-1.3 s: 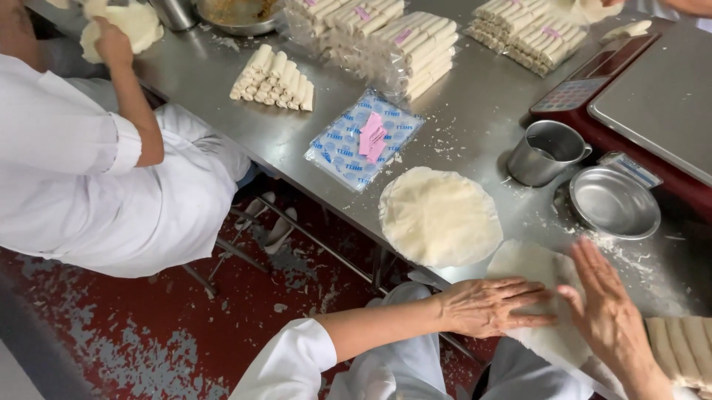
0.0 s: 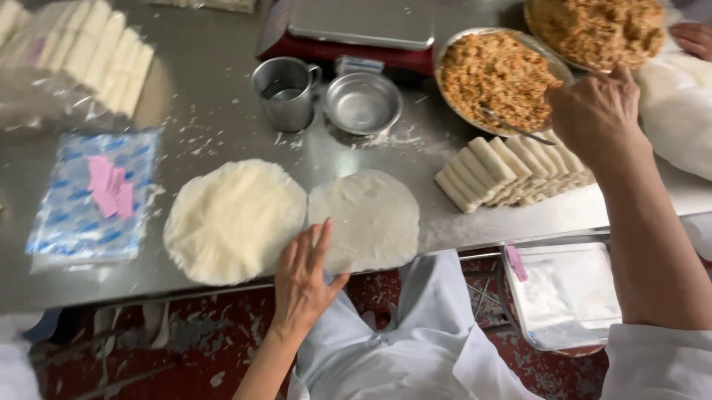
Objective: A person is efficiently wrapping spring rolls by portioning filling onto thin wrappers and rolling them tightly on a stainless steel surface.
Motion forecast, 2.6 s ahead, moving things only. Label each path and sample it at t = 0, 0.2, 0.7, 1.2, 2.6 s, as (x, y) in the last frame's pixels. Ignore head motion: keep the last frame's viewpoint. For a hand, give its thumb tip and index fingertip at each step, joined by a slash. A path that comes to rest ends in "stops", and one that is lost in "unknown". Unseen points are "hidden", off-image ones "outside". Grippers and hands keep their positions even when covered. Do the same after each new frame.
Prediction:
metal fork: (518, 129) (515, 126) (541, 85) (569, 85) (395, 238)
left hand: (353, 274)/(327, 222) (368, 266)/(345, 215) (374, 251)/(362, 204) (381, 247)/(368, 201) (359, 265)/(319, 223)
right hand: (563, 107)/(574, 125) (530, 131)/(546, 136) (591, 68)/(597, 89) (600, 86)/(574, 91) (436, 234)/(412, 241)

